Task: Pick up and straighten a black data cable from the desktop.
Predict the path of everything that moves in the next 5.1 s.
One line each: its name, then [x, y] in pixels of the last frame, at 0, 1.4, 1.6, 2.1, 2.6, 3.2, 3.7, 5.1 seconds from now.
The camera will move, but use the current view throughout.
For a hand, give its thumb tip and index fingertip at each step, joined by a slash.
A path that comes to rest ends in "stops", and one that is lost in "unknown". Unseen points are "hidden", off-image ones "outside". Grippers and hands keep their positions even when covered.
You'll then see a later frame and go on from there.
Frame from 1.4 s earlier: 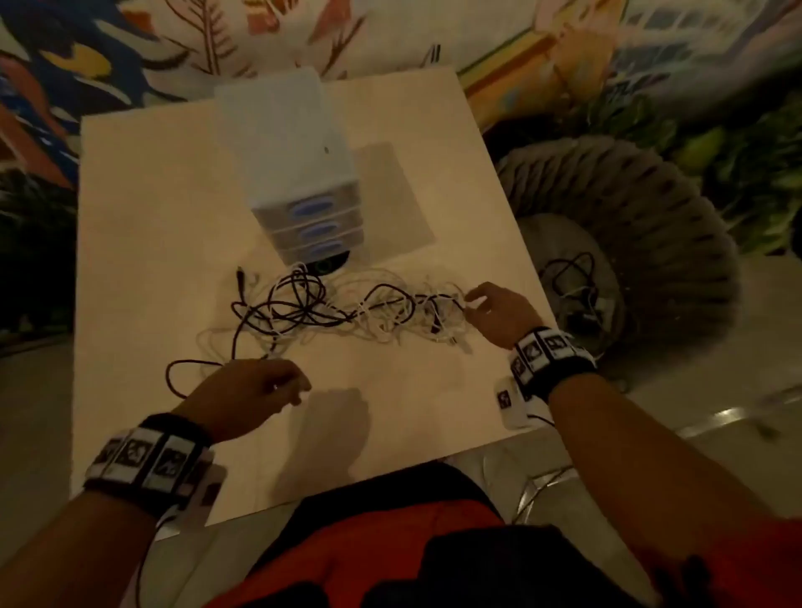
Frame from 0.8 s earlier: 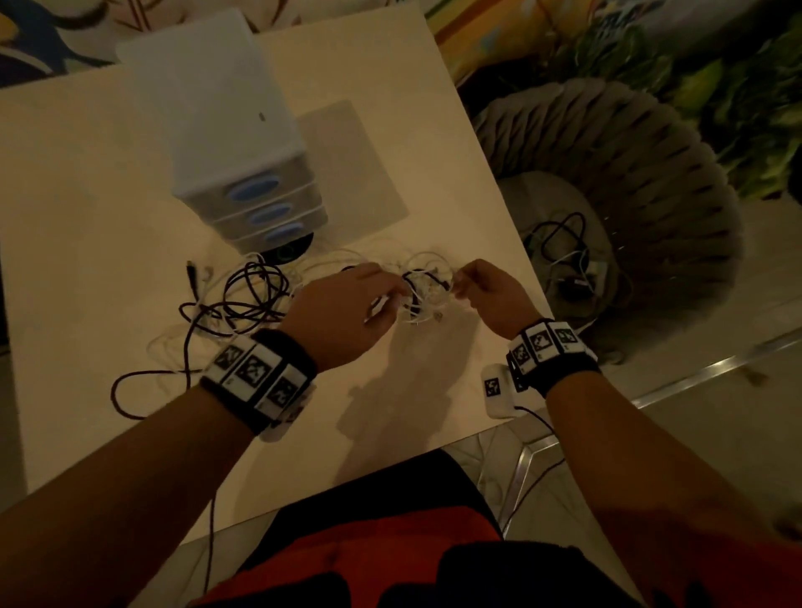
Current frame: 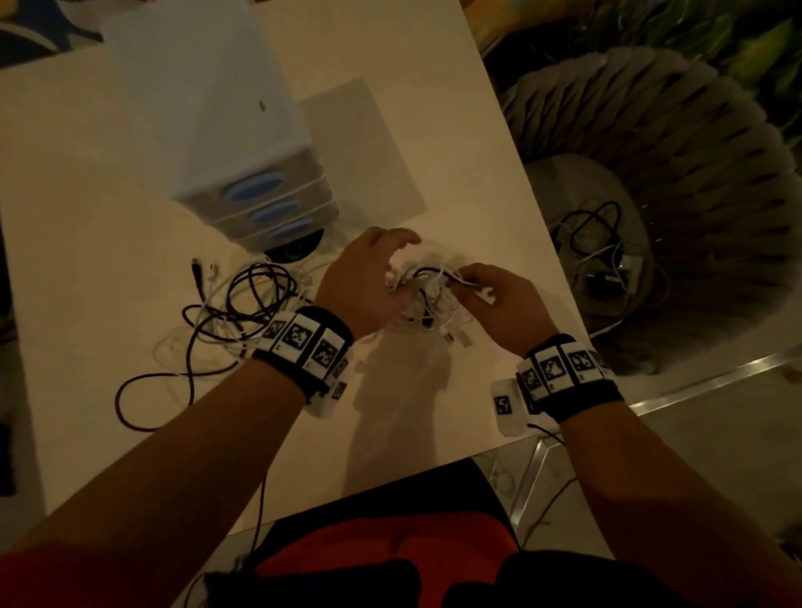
black data cable with gold plug: [426, 276] [336, 251] [384, 236] [393, 267] [356, 272] [377, 230] [342, 239] [327, 285]
tangle of white cables: [424, 295] [384, 297] [389, 299] [395, 295] [352, 302] [358, 298] [367, 293] [344, 305]
left hand: [420, 279]/[420, 245] [339, 237]/[345, 245] [383, 219]/[385, 222] [366, 287]/[363, 283] [335, 248]/[345, 243] [347, 246]/[347, 240] [287, 240]/[296, 232] [319, 303]/[307, 275]
right hand: [457, 285]/[452, 282] [424, 280]/[422, 252] [393, 267]/[394, 259] [410, 230]/[409, 238] [365, 297]/[363, 277] [386, 233]/[385, 234] [407, 222]/[405, 218] [332, 255]/[337, 255]

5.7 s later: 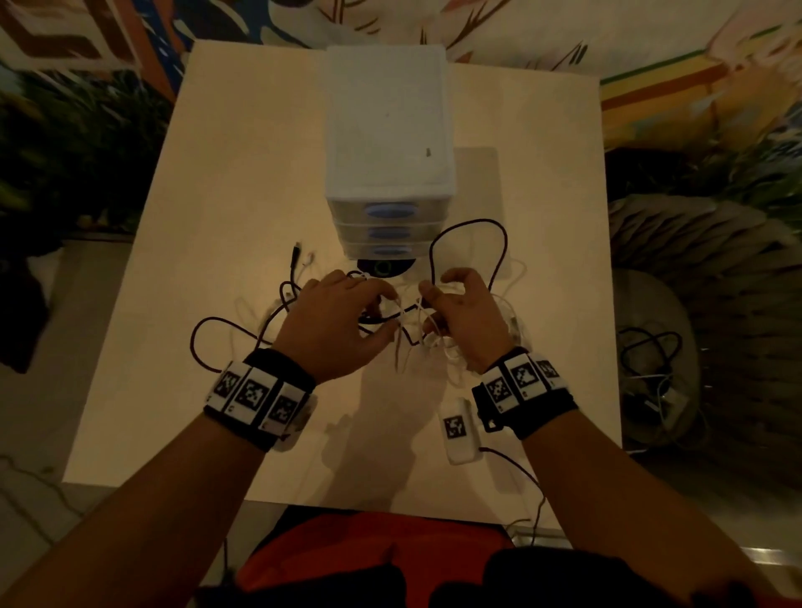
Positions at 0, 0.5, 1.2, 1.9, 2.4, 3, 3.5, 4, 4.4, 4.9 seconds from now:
black data cable with gold plug: [407, 311] [405, 309] [389, 289] [394, 244] [406, 242] [378, 256] [408, 259] [378, 291] [373, 309] [357, 293]
tangle of white cables: [420, 328] [415, 328] [410, 328] [419, 327] [419, 327] [419, 327] [438, 319] [428, 321] [388, 339] [380, 328]
left hand: [396, 321]/[391, 306] [393, 316]/[390, 319] [365, 291]/[362, 271] [352, 253]/[352, 254] [403, 236]/[394, 238] [371, 211]/[368, 221] [332, 284]/[343, 262] [350, 302]/[353, 282] [354, 310]/[354, 291] [368, 309]/[358, 297]
right hand: [425, 282]/[440, 280] [418, 295]/[422, 287] [415, 299]/[411, 293] [438, 295]/[436, 293] [408, 282]/[396, 271] [429, 286]/[420, 305] [555, 252]/[537, 273] [503, 286]/[511, 236] [386, 310]/[404, 314] [371, 301]/[379, 319]

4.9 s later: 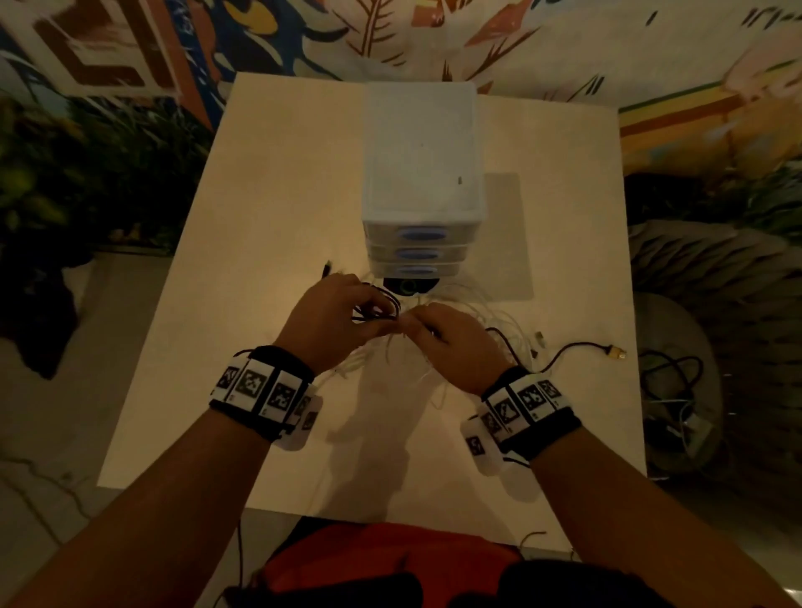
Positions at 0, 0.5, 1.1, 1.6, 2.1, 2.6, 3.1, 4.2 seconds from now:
black data cable with gold plug: [388, 311] [389, 309] [414, 296] [401, 251] [400, 229] [392, 266] [379, 274] [364, 303]
tangle of white cables: [414, 345] [444, 338] [460, 340] [452, 341] stops
left hand: [400, 326]/[390, 315] [369, 300]/[355, 305] [392, 293]/[397, 289] [349, 266]/[352, 266] [411, 315]/[402, 280] [405, 264]/[415, 296] [395, 286]/[400, 269] [379, 324]/[358, 268]
right hand: [402, 319]/[408, 336] [434, 298]/[424, 309] [460, 276]/[450, 295] [450, 306]/[444, 282] [463, 236]/[455, 234] [420, 305]/[411, 292] [468, 259]/[462, 255] [373, 296]/[396, 301]

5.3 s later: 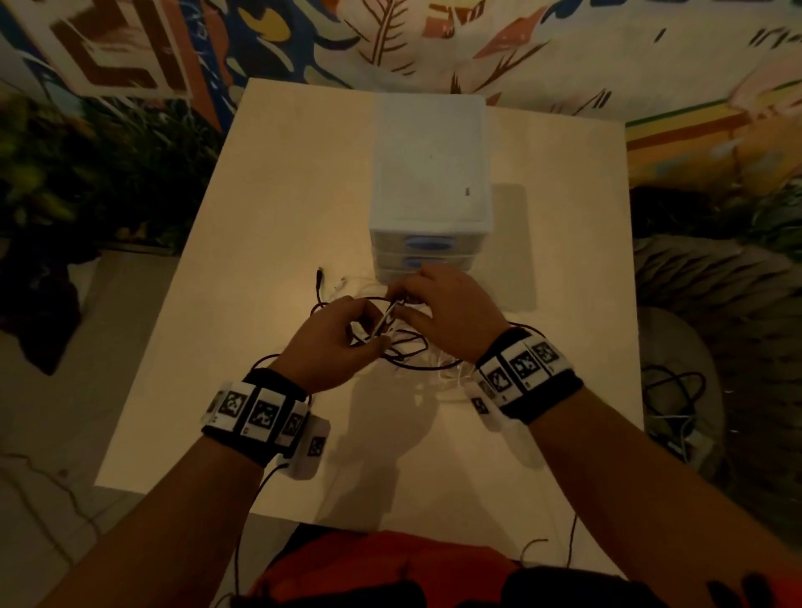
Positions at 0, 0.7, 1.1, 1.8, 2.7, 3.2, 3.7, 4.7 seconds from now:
black data cable with gold plug: [399, 336] [400, 318] [401, 314] [392, 290] [409, 307] [425, 311] [411, 316] [420, 284]
tangle of white cables: [426, 357] [439, 350] [444, 348] [450, 350] [444, 359] [460, 367] [459, 378] [439, 385]
left hand: [389, 338]/[380, 330] [387, 351]/[386, 326] [376, 294]/[382, 305] [406, 313]/[399, 337] [410, 314]/[404, 315] [414, 321]/[406, 327] [427, 336]/[417, 331] [409, 306]/[414, 318]
right hand: [391, 312]/[392, 297] [436, 258]/[444, 256] [432, 271]/[435, 271] [446, 224]/[434, 238] [411, 269]/[426, 276] [498, 276]/[471, 274] [411, 283]/[421, 291] [493, 251]/[477, 267]

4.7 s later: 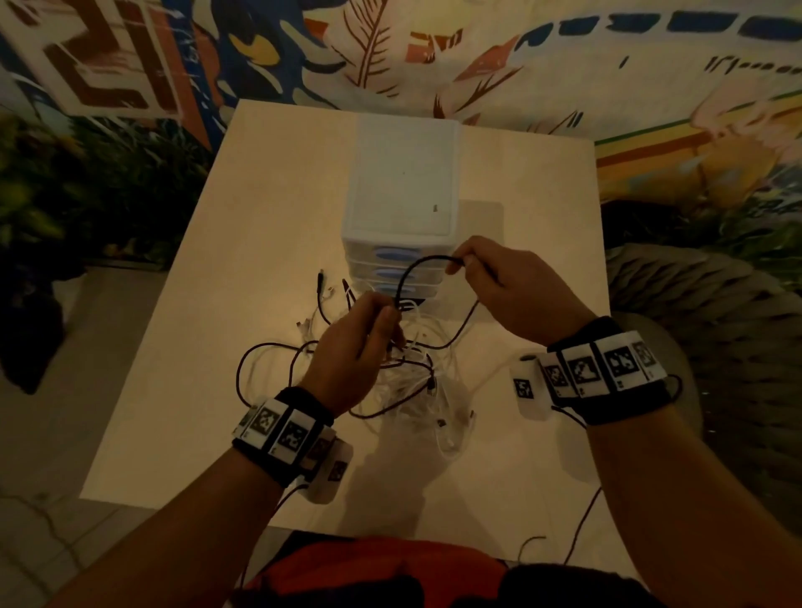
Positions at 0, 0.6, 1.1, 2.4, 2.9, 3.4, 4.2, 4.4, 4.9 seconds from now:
black data cable with gold plug: [401, 288] [432, 307] [449, 344] [427, 333] [402, 338] [404, 310] [426, 315] [419, 321] [414, 319]
tangle of white cables: [420, 382] [409, 385] [409, 385] [412, 377] [404, 391] stops
left hand: [391, 310]/[397, 321] [395, 317]/[397, 321] [424, 309]/[423, 282] [402, 310]/[393, 314] [404, 327]/[397, 328] [403, 328]/[403, 298] [425, 314]/[433, 276] [417, 306]/[409, 308] [397, 307]/[417, 271]
right hand: [468, 257]/[454, 272] [536, 278]/[523, 281] [492, 250]/[482, 283] [498, 271]/[505, 274] [406, 339]/[402, 322] [424, 316]/[422, 307] [427, 321]/[423, 327] [425, 333]/[417, 330] [438, 326]/[424, 332]

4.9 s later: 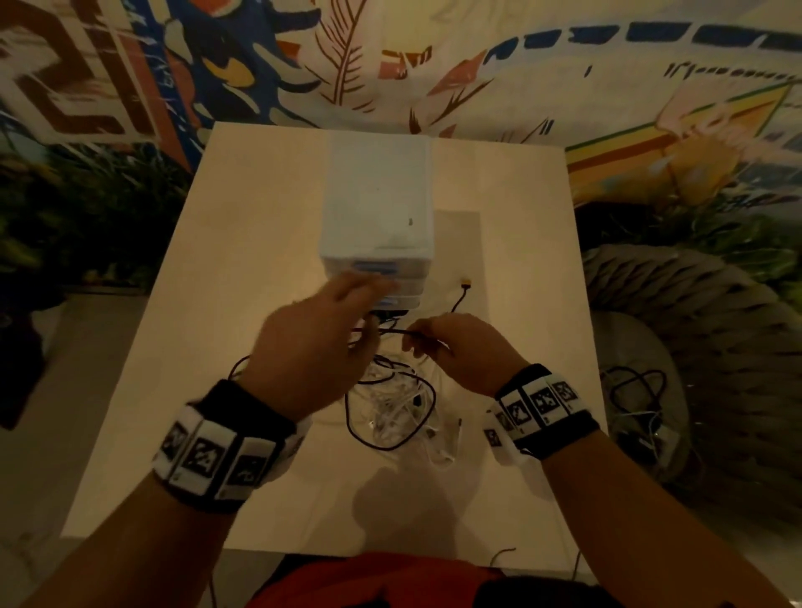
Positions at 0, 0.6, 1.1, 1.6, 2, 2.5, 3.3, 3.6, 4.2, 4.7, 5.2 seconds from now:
black data cable with gold plug: [395, 332] [387, 261] [397, 240] [362, 254] [349, 270] [368, 261] [360, 281] [372, 267] [383, 272] [361, 270] [383, 298]
left hand: [375, 321]/[393, 285] [331, 264]/[338, 268] [335, 278]/[341, 271] [283, 289]/[284, 297] [333, 275]/[343, 262] [291, 298]/[294, 288] [367, 288]/[357, 294] [339, 284]/[322, 295] [346, 282]/[347, 285] [363, 295]/[352, 309] [320, 314]/[322, 310]
right hand: [420, 337]/[406, 344] [425, 338]/[419, 345] [490, 281]/[467, 287] [500, 335]/[494, 335] [387, 291]/[379, 225] [505, 223]/[491, 241] [365, 290]/[369, 266] [406, 263]/[426, 274] [463, 289]/[452, 257] [381, 254]/[386, 273] [477, 238]/[469, 258]

